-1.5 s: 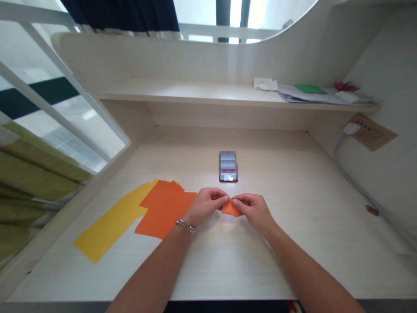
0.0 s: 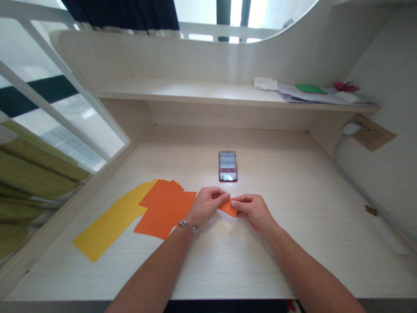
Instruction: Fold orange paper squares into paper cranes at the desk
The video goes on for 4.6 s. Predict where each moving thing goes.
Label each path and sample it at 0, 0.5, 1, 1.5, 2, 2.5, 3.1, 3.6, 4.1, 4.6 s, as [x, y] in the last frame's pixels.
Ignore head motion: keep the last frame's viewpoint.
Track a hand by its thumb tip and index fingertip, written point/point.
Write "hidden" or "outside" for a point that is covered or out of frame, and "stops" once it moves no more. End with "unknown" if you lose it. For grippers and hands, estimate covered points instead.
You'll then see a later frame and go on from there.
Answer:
left hand: [230, 196]/[230, 200] [230, 194]/[230, 200] [232, 199]/[230, 201] [231, 199]/[230, 202] [231, 200]/[230, 203] [227, 193]/[225, 196] [228, 192]/[227, 194] [231, 196]/[229, 191] [233, 197]/[231, 192] [233, 197]/[231, 200]
right hand: [232, 203]/[231, 202] [231, 205]/[232, 203] [230, 205]/[230, 203] [231, 202]/[231, 205] [231, 203]/[232, 209] [234, 196]/[234, 205] [232, 202]/[234, 209] [234, 201]/[232, 203] [236, 196]/[234, 201] [234, 199]/[235, 205]

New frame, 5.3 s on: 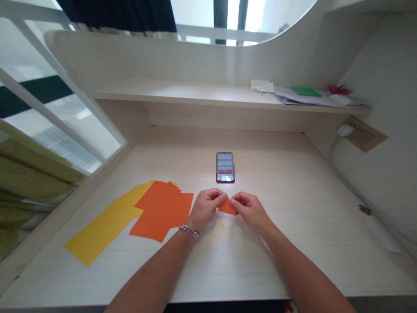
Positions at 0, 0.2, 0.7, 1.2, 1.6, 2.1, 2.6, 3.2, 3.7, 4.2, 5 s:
left hand: [227, 195]/[227, 202] [225, 194]/[225, 200] [232, 207]/[231, 204] [232, 204]/[232, 202] [231, 203]/[232, 200] [233, 203]/[233, 201] [231, 201]/[232, 199] [232, 204]/[233, 208] [232, 205]/[235, 209] [229, 204]/[235, 200] [230, 200]/[233, 198]
right hand: [231, 202]/[232, 206] [232, 202]/[232, 207] [232, 201]/[232, 198] [234, 201]/[235, 200] [235, 202]/[236, 202] [235, 202]/[235, 201] [236, 202]/[236, 198] [238, 201]/[237, 198] [236, 199]/[235, 201] [236, 199]/[234, 202] [234, 202]/[232, 204]

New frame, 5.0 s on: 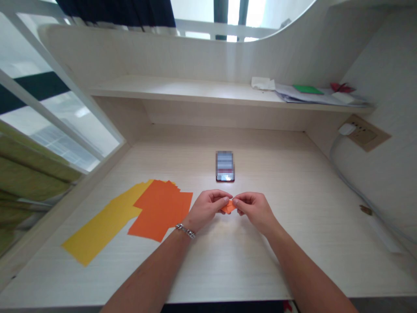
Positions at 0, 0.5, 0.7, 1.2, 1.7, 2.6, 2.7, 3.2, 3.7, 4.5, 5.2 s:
left hand: [230, 200]/[233, 198] [230, 197]/[231, 193] [230, 196]/[233, 193] [231, 199]/[229, 193] [230, 199]/[227, 193] [231, 201]/[230, 196] [231, 201]/[231, 196] [232, 203]/[232, 209] [228, 201]/[229, 205] [221, 210]/[224, 214] [229, 202]/[230, 208]
right hand: [234, 201]/[232, 203] [234, 201]/[232, 202] [234, 200]/[232, 200] [234, 200]/[235, 198] [237, 196]/[236, 202] [232, 201]/[233, 205] [232, 202]/[234, 205] [235, 203]/[234, 207] [236, 203]/[234, 206] [242, 206]/[241, 209] [239, 201]/[239, 204]

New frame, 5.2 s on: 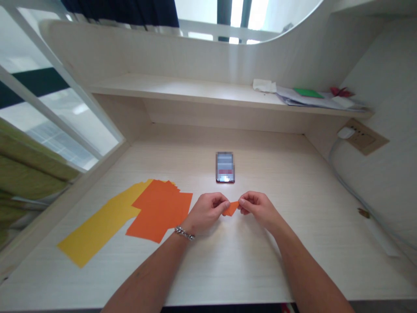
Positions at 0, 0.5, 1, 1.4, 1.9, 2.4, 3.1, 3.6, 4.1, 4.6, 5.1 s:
folded orange origami paper: [231, 209] [232, 208] [236, 208] [232, 196] [233, 192] [232, 196] [232, 201] [230, 201] [231, 205] [230, 209] [229, 210]
left hand: [229, 204]/[231, 210] [231, 203]/[231, 209] [233, 210]/[237, 200] [229, 197]/[231, 192] [231, 196]/[231, 193] [230, 195]/[231, 197] [230, 195]/[229, 197] [228, 193]/[229, 196] [228, 195]/[228, 199] stops
right hand: [239, 202]/[240, 206] [241, 199]/[241, 203] [243, 196]/[244, 202] [229, 206]/[236, 187] [236, 196]/[234, 191] [235, 195]/[233, 199] [236, 198]/[233, 200] [235, 199]/[233, 201] [236, 203]/[233, 205] [235, 206]/[231, 207] [234, 206]/[230, 207]

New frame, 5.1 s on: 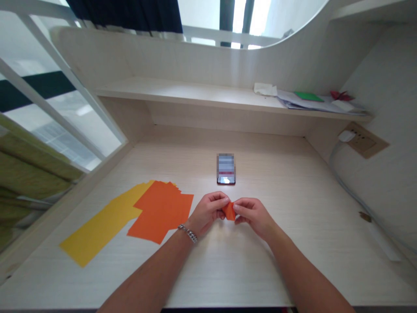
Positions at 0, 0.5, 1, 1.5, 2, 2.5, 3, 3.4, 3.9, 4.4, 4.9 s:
folded orange origami paper: [229, 211] [229, 209] [228, 208] [229, 207] [232, 207] [238, 204] [240, 211] [238, 209] [238, 207] [234, 210] [233, 209]
left hand: [230, 199]/[230, 204] [233, 200]/[233, 199] [234, 207]/[235, 202] [233, 213]/[237, 199] [237, 217]/[239, 197] [233, 207]/[235, 197] [235, 213]/[239, 204] [234, 212]/[237, 202] [233, 203]/[235, 202] stops
right hand: [234, 207]/[230, 209] [232, 207]/[230, 201] [232, 209]/[230, 205] [234, 213]/[227, 204] [235, 211]/[232, 209] [237, 208]/[244, 201] [234, 210]/[239, 201] [234, 212]/[237, 203] [239, 203]/[237, 200] [241, 201]/[240, 195] [244, 199]/[242, 196]

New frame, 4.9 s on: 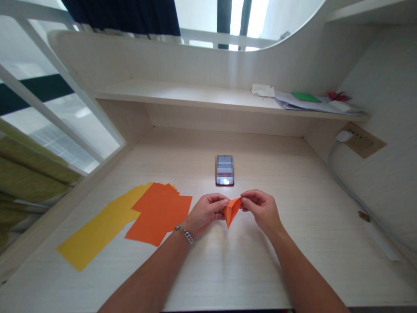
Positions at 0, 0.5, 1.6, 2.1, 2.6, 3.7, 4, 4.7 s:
left hand: [230, 201]/[232, 204] [234, 210]/[238, 202] [230, 202]/[233, 198] [226, 206]/[233, 197] [230, 207]/[234, 198] [233, 205]/[233, 197] [233, 207]/[233, 197] [231, 203]/[230, 201]
right hand: [242, 200]/[241, 197] [240, 203]/[234, 201] [232, 208]/[230, 202] [231, 208]/[230, 202] [232, 205]/[231, 201] [233, 204]/[231, 202] [233, 205]/[231, 202] [230, 210]/[230, 211]

